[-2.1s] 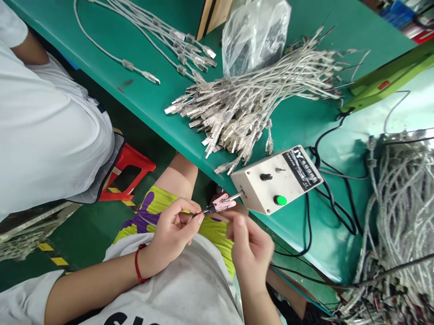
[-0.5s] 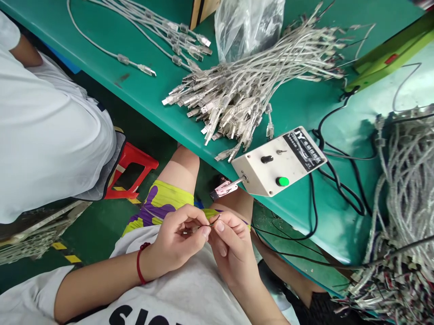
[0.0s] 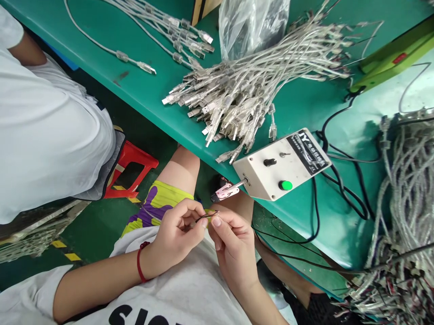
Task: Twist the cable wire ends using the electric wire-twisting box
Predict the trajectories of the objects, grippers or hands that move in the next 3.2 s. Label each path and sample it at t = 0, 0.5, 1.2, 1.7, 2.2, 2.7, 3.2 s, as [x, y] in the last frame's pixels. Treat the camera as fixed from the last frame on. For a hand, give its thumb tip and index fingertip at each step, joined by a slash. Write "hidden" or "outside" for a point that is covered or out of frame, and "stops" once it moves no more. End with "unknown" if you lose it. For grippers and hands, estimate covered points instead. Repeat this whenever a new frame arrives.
cable with thin colored wire ends: [201, 218] [197, 206] [199, 205] [196, 211] [203, 229] [203, 223] [206, 226]
left hand: [207, 219]/[205, 219] [202, 206]/[197, 208] [206, 203]/[196, 209] [202, 210]/[193, 215] [209, 231]/[204, 228] [208, 225]/[201, 228] [211, 233]/[209, 237]
right hand: [213, 214]/[208, 218] [240, 184]/[219, 182] [258, 196]/[232, 194] [255, 210]/[242, 200] [212, 221]/[209, 226] [212, 218]/[211, 219] [210, 210]/[209, 224]

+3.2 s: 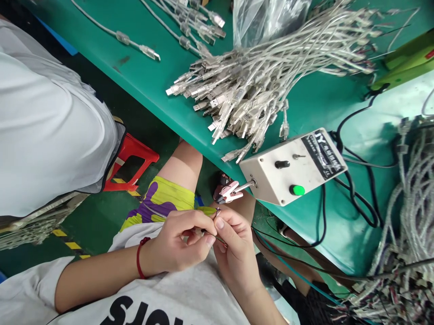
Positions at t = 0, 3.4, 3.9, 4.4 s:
cable with thin colored wire ends: [209, 229] hidden hidden [209, 220]

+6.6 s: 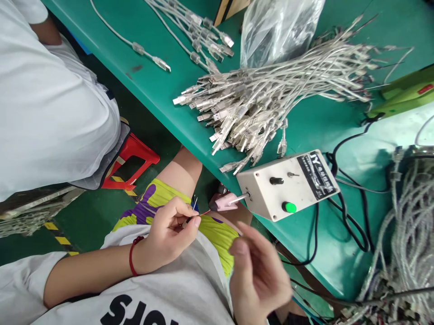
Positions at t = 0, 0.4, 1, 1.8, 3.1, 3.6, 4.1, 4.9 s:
cable with thin colored wire ends: [193, 217] [202, 233] [200, 229] [196, 229] [197, 212] [197, 214] [194, 223] [194, 222]
left hand: [199, 218]/[192, 221] [206, 235]/[205, 235] [203, 230]/[207, 233] [201, 230]/[199, 234] [203, 213]/[196, 215] [204, 214]/[197, 217] [201, 223]/[196, 225] [202, 224]/[200, 227]
right hand: [230, 235]/[234, 222] [210, 226]/[206, 229] [207, 223]/[208, 225] [201, 229]/[203, 230] [237, 195]/[222, 192] unknown

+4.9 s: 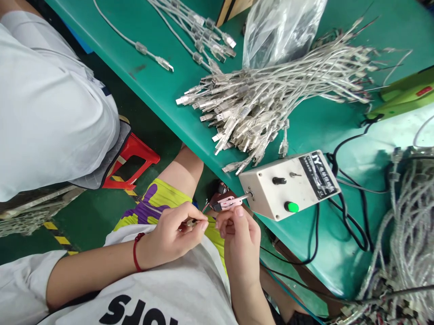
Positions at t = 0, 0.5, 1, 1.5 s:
cable with thin colored wire ends: [197, 221] [197, 212] [198, 214] [206, 233]
left hand: [206, 224]/[203, 227] [204, 209]/[200, 215] [205, 212]/[200, 218] [199, 236]/[206, 236]
right hand: [236, 202]/[218, 213] [235, 197]/[220, 196] [306, 217]/[293, 198] [211, 254]/[201, 224]

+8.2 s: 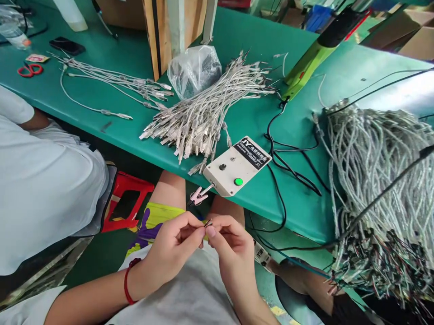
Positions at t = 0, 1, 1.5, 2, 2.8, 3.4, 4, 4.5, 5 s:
cable with thin colored wire ends: [204, 227] [178, 214] [179, 213] [181, 214] [187, 234] [181, 227] [178, 219] [181, 214] [182, 215]
left hand: [211, 228]/[204, 239] [183, 213]/[180, 215] [185, 212]/[181, 215] [186, 212]/[182, 219] [193, 239]/[190, 235] [186, 227]/[184, 229] [184, 218]/[182, 220] [187, 211]/[183, 215] [187, 213]/[182, 219]
right hand: [206, 225]/[206, 228] [198, 187]/[192, 188] [199, 186]/[193, 190] [240, 197]/[239, 184] [190, 220]/[191, 227] [195, 217]/[191, 219] [202, 195]/[195, 214] [201, 187]/[195, 194] unknown

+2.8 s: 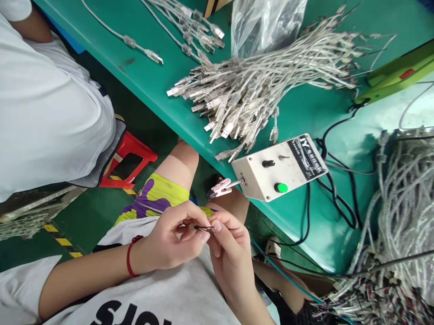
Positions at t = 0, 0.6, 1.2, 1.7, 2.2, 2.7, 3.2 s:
cable with thin colored wire ends: [202, 228] [194, 216] [192, 205] [194, 200] [196, 201] [189, 209] [199, 218]
left hand: [207, 234]/[205, 229] [201, 218]/[198, 219] [200, 207]/[196, 207] [202, 199]/[196, 202] [203, 201]/[195, 206] [196, 210]/[191, 211] [201, 224]/[199, 223]
right hand: [214, 216]/[209, 221] [216, 211]/[208, 210] [231, 189]/[212, 206] [232, 179]/[217, 183] unknown

